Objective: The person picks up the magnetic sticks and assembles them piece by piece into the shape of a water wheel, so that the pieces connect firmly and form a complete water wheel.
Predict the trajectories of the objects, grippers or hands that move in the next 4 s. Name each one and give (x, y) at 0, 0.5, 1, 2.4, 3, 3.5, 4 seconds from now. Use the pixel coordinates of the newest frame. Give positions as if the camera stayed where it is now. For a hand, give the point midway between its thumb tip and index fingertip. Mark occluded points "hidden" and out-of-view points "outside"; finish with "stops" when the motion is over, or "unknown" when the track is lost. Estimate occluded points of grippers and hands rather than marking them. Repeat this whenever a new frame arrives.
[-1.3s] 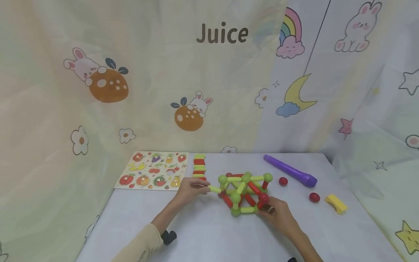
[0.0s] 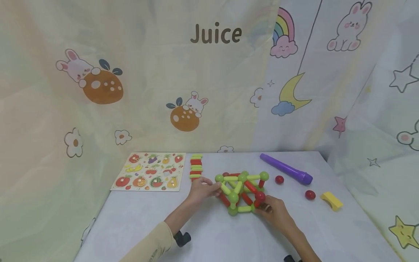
green magnetic stick: (225, 189) (225, 188) (225, 187) (221, 178) stops
red magnetic stick: (197, 180) (197, 180) (197, 180) (199, 180) (206, 186) (229, 197) (235, 195)
left hand: (218, 185) (218, 187) (221, 192) (196, 183) (203, 185) (219, 194) (223, 194)
right hand: (258, 210) (259, 210) (262, 197) (261, 205) stops

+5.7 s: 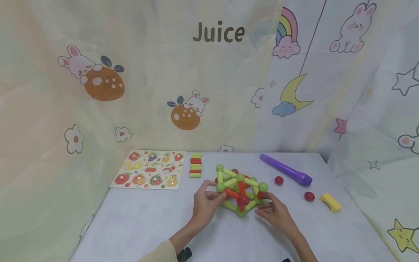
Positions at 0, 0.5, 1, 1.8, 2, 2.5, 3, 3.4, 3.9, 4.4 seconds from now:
green magnetic stick: (194, 175) (194, 175) (196, 176) (202, 178) (215, 178) (248, 188) (255, 190) (254, 192) (250, 195) (248, 196)
left hand: (225, 191) (215, 188) (193, 176) (202, 182) (215, 183) (247, 194) (255, 197) (251, 200) (247, 198) (211, 165)
right hand: (260, 204) (260, 203) (260, 205) (261, 204) (261, 204) (261, 204) (261, 204) (260, 205) (257, 207) (264, 196)

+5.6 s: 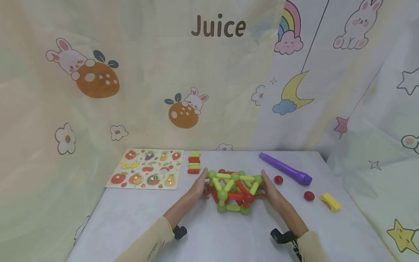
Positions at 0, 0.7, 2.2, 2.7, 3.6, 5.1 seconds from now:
red magnetic stick: (236, 196) (234, 202) (230, 207) stops
green magnetic stick: (253, 188) (253, 194) (248, 202) stops
red magnetic stick: (193, 172) (193, 172) (193, 172) (193, 172) (194, 172) (224, 185)
left hand: (210, 174) (215, 180) (215, 180) (213, 181) (190, 171) (226, 184)
right hand: (259, 175) (251, 182) (249, 183) (255, 185) (281, 198) (276, 196)

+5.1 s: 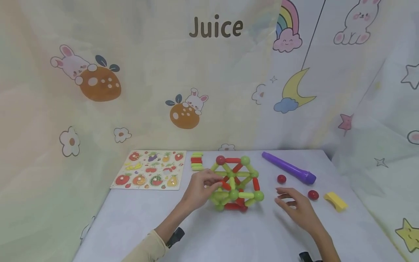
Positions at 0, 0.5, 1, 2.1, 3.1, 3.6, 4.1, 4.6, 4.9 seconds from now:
green magnetic stick: (197, 168) (197, 168) (197, 168) (197, 169) (215, 169) (221, 169) stops
left hand: (226, 183) (227, 185) (194, 165) (196, 171) (216, 173) (223, 175) (213, 178) (211, 192) (210, 194)
right hand: (278, 195) (276, 196) (276, 197) (280, 202) (278, 202) (279, 202) (302, 190) (312, 193) (305, 193)

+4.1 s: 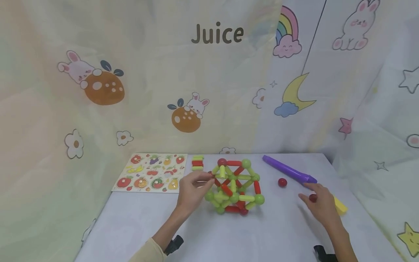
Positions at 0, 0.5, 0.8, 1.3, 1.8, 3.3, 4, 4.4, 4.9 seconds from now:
red magnetic ball: (313, 197) (313, 198) (308, 196) (243, 185) (230, 185) (226, 186) (225, 186) (223, 182) (223, 182)
left hand: (215, 180) (212, 194) (212, 196) (214, 198) (214, 199) (215, 200) (215, 199) (215, 196) (209, 183)
right hand: (303, 193) (313, 196) (306, 196) (247, 185) (232, 184) (227, 191) (228, 191) (260, 194) (265, 200)

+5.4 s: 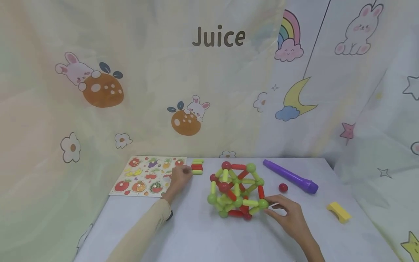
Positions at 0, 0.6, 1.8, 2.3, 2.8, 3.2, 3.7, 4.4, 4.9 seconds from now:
green magnetic stick: (197, 172) (199, 175) (243, 189) (255, 185) (255, 186) (249, 193) (245, 196) stops
left hand: (192, 172) (196, 177) (247, 190) (254, 201) (254, 203) (258, 196) (229, 174) (195, 170) (195, 174)

